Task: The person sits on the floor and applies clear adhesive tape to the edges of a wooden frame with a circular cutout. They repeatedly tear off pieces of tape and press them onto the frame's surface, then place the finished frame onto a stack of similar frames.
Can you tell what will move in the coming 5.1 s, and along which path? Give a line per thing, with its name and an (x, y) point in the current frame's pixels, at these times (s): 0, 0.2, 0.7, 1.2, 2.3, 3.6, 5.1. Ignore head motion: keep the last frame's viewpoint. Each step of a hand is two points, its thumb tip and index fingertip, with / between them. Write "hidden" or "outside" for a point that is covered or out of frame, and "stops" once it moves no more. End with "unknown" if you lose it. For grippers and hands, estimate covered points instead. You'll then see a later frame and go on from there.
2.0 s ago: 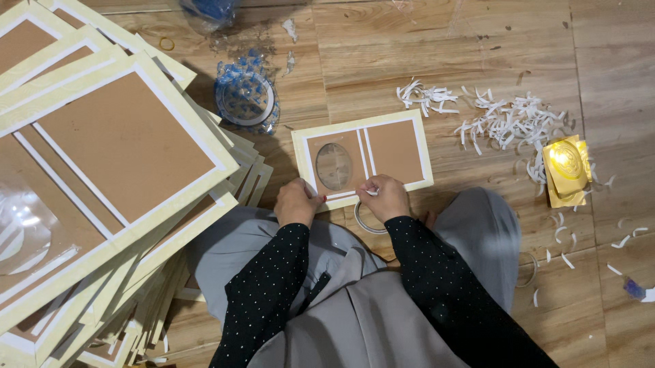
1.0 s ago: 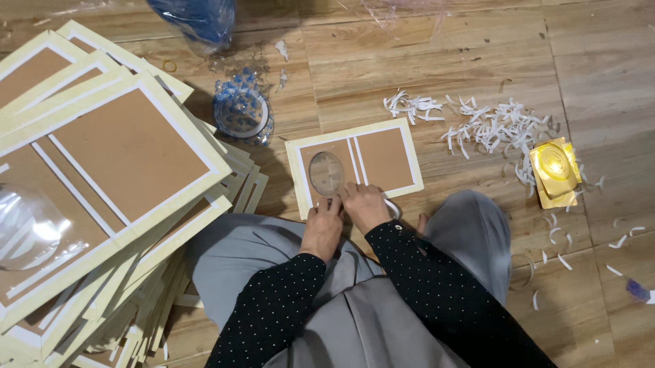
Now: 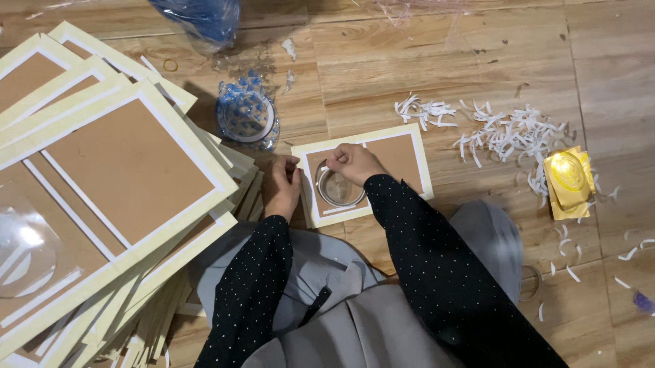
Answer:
cream-edged brown frame with round cutout: (361, 174) (360, 173) (357, 173) (360, 173) (360, 173) (365, 181) (68, 205)
thin roll of white tape: (339, 186) (335, 182) (330, 180) (330, 180) (361, 174) (427, 228) (344, 234)
left hand: (296, 170)/(297, 162) (295, 168)/(294, 161) (298, 166)/(294, 159) (310, 159)/(296, 158) (310, 160)/(295, 153) (319, 202)/(305, 192) (307, 222)/(308, 216)
right hand: (330, 164)/(332, 164) (322, 158)/(324, 156) (319, 156)/(319, 152) (318, 156)/(319, 151) (345, 151)/(347, 149) (413, 189)/(431, 174) (330, 213)/(332, 208)

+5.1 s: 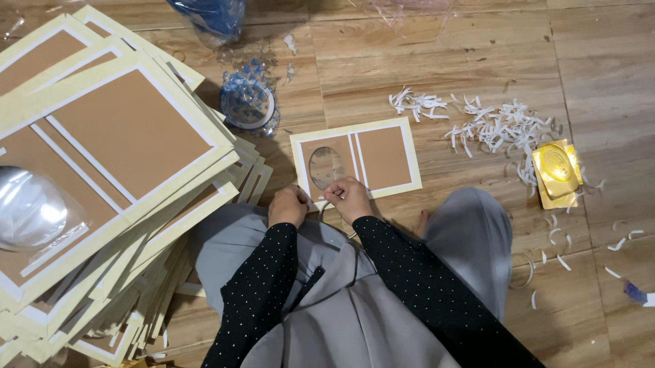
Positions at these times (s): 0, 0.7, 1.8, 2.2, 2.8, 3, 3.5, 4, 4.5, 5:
thin roll of white tape: (339, 219) (338, 219) (365, 221) (365, 221) (364, 217) (365, 219) (388, 204) (415, 216) (363, 194) (334, 174)
left hand: (304, 207)/(304, 202) (313, 197)/(305, 199) (317, 197)/(305, 200) (319, 198)/(305, 201) (319, 198)/(306, 196) (330, 208)/(339, 192) (331, 211)/(344, 192) (308, 197)/(299, 179) (321, 200)/(311, 169) (323, 198)/(309, 163)
right hand: (326, 198)/(328, 193) (326, 195)/(327, 191) (347, 199)/(350, 197) (349, 196)/(351, 193) (348, 193)/(352, 190) (348, 194)/(351, 192) (369, 175)/(370, 173) (400, 179)/(419, 168) (354, 170)/(357, 169) (320, 153)/(321, 150)

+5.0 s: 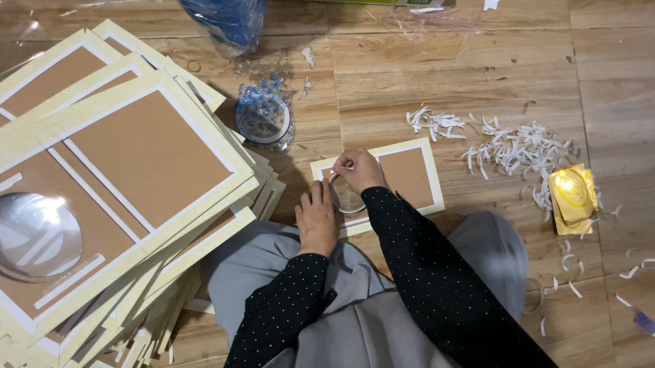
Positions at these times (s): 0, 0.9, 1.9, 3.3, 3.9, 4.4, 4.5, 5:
cream-edged brown frame with round cutout: (377, 186) (376, 186) (376, 186) (375, 184) (370, 189) (363, 166) (301, 137) (121, 179)
thin roll of white tape: (349, 192) (347, 192) (376, 190) (412, 199) (440, 237) (450, 228) (453, 228) (384, 247)
left hand: (338, 217)/(325, 181) (321, 205)/(327, 176) (321, 194)/(324, 174) (346, 197)/(351, 167) (336, 214)/(321, 204) (311, 214)/(312, 206) (223, 227)/(216, 222) (232, 275)/(236, 259)
right hand: (335, 170)/(336, 167) (333, 171)/(334, 168) (360, 168)/(362, 165) (399, 161)/(413, 163) (427, 208)/(443, 197) (457, 203)/(455, 197) (462, 205)/(461, 200) (370, 227)/(373, 225)

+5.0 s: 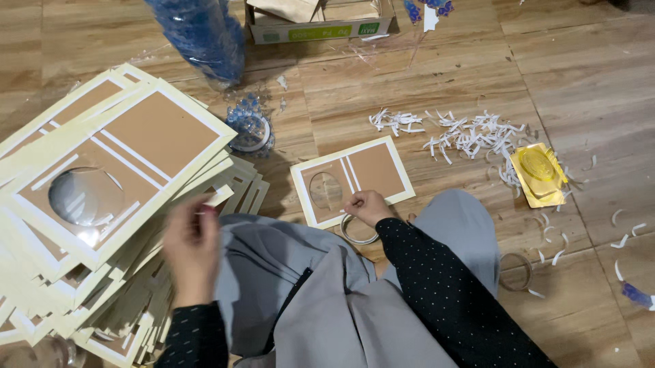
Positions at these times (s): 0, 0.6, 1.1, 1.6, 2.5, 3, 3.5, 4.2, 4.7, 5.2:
thin roll of white tape: (359, 227) (344, 232) (344, 233) (344, 232) (370, 221) (367, 216) (367, 221) stops
left hand: (204, 216)/(207, 202) (299, 226)/(302, 227) (307, 222)/(309, 219) (316, 214)/(308, 215) (317, 215)/(302, 213) stops
right hand: (345, 209)/(348, 208) (327, 215)/(327, 211) (327, 214)/(328, 213) (328, 212)/(328, 213) (351, 209)/(355, 207) (348, 209)/(352, 207) (337, 232)/(340, 230) (352, 209)/(356, 208) (346, 210)/(354, 208) (346, 209)/(353, 207)

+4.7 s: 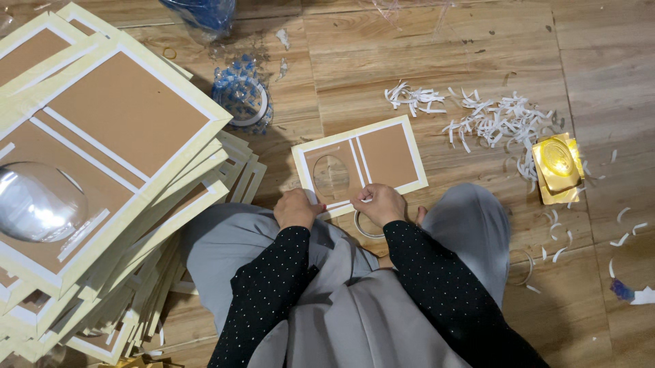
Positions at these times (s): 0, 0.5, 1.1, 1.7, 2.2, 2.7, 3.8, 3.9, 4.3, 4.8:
thin roll of white tape: (372, 220) (372, 220) (377, 221) (382, 223) (380, 219) (401, 191) (352, 185) (348, 181) stops
left hand: (322, 207)/(302, 202) (323, 207)/(303, 202) (335, 216)/(344, 204) (335, 218)/(342, 208) (335, 216)/(342, 207) (340, 214)/(346, 202) (305, 202)/(307, 178) (305, 201)/(306, 177) stops
right hand: (352, 203)/(360, 200) (352, 202)/(359, 199) (359, 202)/(363, 198) (366, 199)/(369, 186) (360, 203)/(362, 199) (362, 183)/(364, 187) (330, 167)/(333, 168) (325, 166)/(328, 166) stops

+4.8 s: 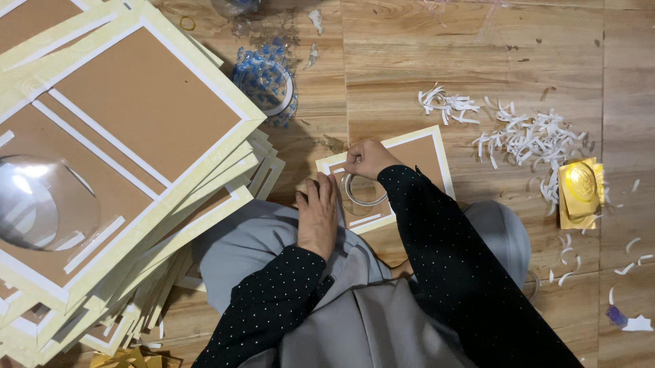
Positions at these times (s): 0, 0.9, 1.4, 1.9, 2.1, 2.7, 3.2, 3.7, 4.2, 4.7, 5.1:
cream-edged brown frame with round cutout: (385, 179) (385, 180) (386, 179) (386, 179) (386, 179) (388, 180) (394, 185) (375, 185) (378, 200) (378, 209) (385, 203)
thin roll of white tape: (365, 187) (381, 203) (387, 184) (388, 186) (387, 184) (405, 180) (467, 197) (443, 201) (528, 187) (496, 195) (421, 195)
left hand: (329, 204)/(331, 178) (329, 194)/(333, 172) (329, 195)/(333, 172) (328, 196)/(333, 172) (330, 197)/(334, 173) (351, 186)/(356, 167) (346, 199)/(335, 164) (327, 194)/(324, 185) (312, 202)/(312, 191) (303, 202)/(306, 192) (358, 222)/(323, 191)
right hand: (346, 170)/(349, 169) (366, 179)/(373, 177) (371, 163)/(373, 160) (369, 164)/(373, 160) (369, 162)/(373, 161) (372, 160)/(373, 162) (475, 145)/(483, 150) (442, 166)/(440, 177) (547, 187)/(556, 187) (519, 186)/(537, 170) (437, 179)/(439, 168)

